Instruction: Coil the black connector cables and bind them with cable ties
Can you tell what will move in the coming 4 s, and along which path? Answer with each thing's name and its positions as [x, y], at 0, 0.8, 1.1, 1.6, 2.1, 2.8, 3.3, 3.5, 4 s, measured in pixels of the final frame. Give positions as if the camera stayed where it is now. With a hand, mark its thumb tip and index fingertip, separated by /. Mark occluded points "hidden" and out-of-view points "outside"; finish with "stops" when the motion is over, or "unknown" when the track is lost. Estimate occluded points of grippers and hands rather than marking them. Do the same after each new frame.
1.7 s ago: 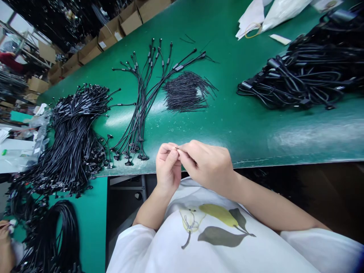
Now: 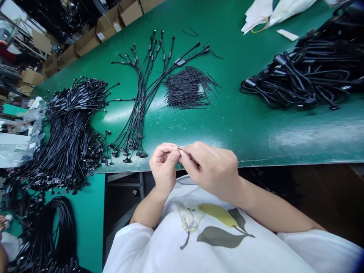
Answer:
left hand: [178, 150]/[176, 152] [179, 151]/[177, 153] [173, 152]/[163, 147] [179, 155]/[163, 149] [181, 151]/[166, 145] [185, 149]/[168, 139] [187, 151]/[171, 140] [185, 151]/[172, 140] [158, 147]/[169, 149]
right hand: [184, 150]/[189, 160] [185, 151]/[184, 157] [189, 151]/[187, 154] [183, 157]/[184, 163] [186, 154]/[185, 157] [187, 151]/[182, 156] [189, 151]/[185, 157] [188, 150]/[185, 154] [191, 134]/[182, 131]

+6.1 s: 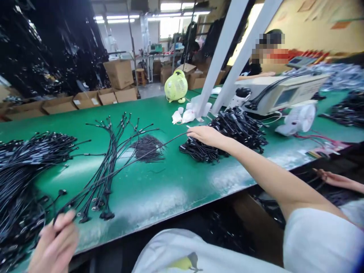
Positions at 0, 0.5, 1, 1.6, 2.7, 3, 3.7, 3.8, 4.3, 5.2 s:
black connector cable: [128, 165] [158, 183] [158, 192] [149, 180] [166, 199] [162, 209] [161, 208] [161, 210] [144, 191] [151, 184]
right hand: [186, 138]/[188, 139] [183, 167]/[184, 168] [173, 205]/[172, 209] [158, 174]/[160, 180] [161, 171]/[158, 179] [167, 207]/[159, 204] [165, 207]/[168, 209] [165, 207]/[168, 210] [157, 158]/[158, 158] [153, 196]/[151, 196]

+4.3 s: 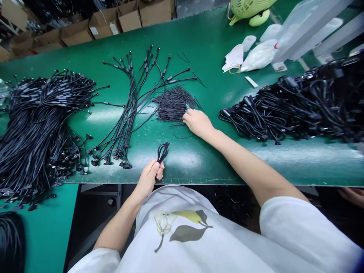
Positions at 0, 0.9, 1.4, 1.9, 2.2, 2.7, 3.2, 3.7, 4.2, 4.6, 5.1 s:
black connector cable: [162, 155] [171, 151] [176, 161] [178, 162] [171, 156] [173, 145] [164, 150] [167, 147] [181, 151] [179, 155] [189, 175]
thin black twist tie: hidden [170, 156] hidden hidden hidden [172, 147] [165, 150] [166, 150] [181, 152] [179, 154] hidden
left hand: [160, 160]/[162, 167] [166, 157]/[172, 149] [173, 166]/[175, 156] [176, 168]/[182, 162] [170, 162]/[175, 155] [170, 151]/[176, 145] [164, 148]/[166, 153] [165, 149]/[170, 151] [173, 168]/[183, 168] [180, 176]/[187, 183] [185, 179]/[191, 170]
right hand: [184, 119]/[185, 119] [172, 164]/[169, 162] [174, 172]/[175, 167] [180, 172]/[181, 172] [172, 161]/[174, 162] [174, 150]/[176, 151] [167, 154]/[168, 150] [167, 150]/[169, 156] [179, 158]/[182, 166] [177, 156]/[181, 165] [173, 167]/[181, 172]

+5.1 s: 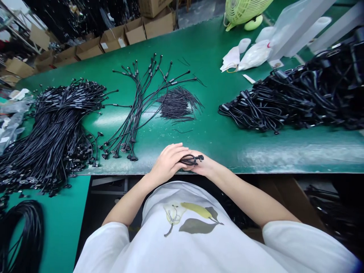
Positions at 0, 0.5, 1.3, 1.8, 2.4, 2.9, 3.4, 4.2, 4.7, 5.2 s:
black connector cable: [189, 160] [179, 154] [172, 142] [177, 143] [194, 154] [294, 76] hidden hidden hidden hidden
black connector cable: [151, 118] [151, 118] [151, 118] [151, 118] [151, 118] [151, 118] [151, 118] [143, 122] [111, 78] [133, 96]
left hand: [186, 163]/[191, 155] [179, 157]/[180, 154] [171, 141]/[168, 130] [174, 140]/[171, 137] [185, 151]/[179, 142] [177, 148]/[177, 141] [124, 132]/[124, 130] [127, 141]/[124, 133] [106, 120]/[114, 123] [90, 125]/[96, 126]
right hand: [175, 154]/[183, 159] [178, 158]/[177, 148] [181, 148]/[171, 137] [182, 146]/[182, 138] [180, 156]/[183, 148] [271, 84]/[274, 85] unknown

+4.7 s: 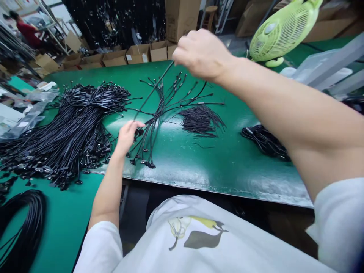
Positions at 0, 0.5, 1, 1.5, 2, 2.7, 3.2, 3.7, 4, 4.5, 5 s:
black connector cable: [156, 86] [169, 105] [192, 134] [215, 156] [206, 143] [209, 150] [217, 151] [225, 163] [212, 159] [205, 171] [204, 174]
left hand: [138, 122]/[143, 126] [124, 124]/[129, 126] [175, 137]/[182, 140] [210, 157]/[212, 162] [195, 147]/[200, 154] [211, 161]/[212, 163] [222, 165]/[221, 161] [228, 167]/[230, 176] [222, 164]/[213, 170] [205, 175]/[201, 176] [206, 176]/[202, 180]
right hand: [176, 61]/[190, 69] [227, 112]/[232, 109] [242, 134]/[239, 134] [220, 151]/[221, 154] [222, 139]/[216, 149] [229, 144]/[221, 151] [218, 137]/[218, 144] [226, 140]/[221, 149] [224, 148]/[222, 145] [206, 173]/[208, 176] [206, 177]/[208, 176]

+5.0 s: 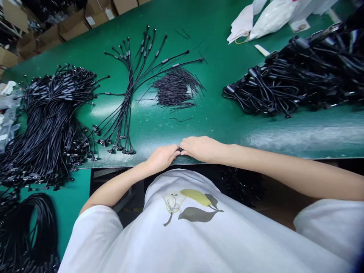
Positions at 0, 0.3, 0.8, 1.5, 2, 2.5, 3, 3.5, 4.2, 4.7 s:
black connector cable: [180, 150] [179, 155] [166, 134] [173, 133] [173, 148] [177, 146] [169, 135] [170, 142] [177, 142] [173, 148]
thin black twist tie: [182, 120] [182, 120] [187, 120] [168, 135] [170, 147] [172, 144] [168, 131] hidden hidden hidden
left hand: [179, 152]/[177, 157] [183, 153]/[181, 162] [166, 135]/[169, 139] [173, 138]/[176, 131] [173, 146]/[174, 149] [180, 145]/[174, 152] [167, 132]/[172, 135] [170, 144]/[179, 146] [173, 150]/[181, 142] [174, 144]/[176, 144]
right hand: [182, 153]/[185, 151] [183, 154]/[186, 155] [186, 124]/[188, 125] [176, 142]/[175, 142] [176, 152]/[177, 150] [178, 151]/[179, 148] [170, 137]/[174, 142] [173, 140]/[176, 148] [169, 150]/[177, 155] [173, 147]/[173, 139]

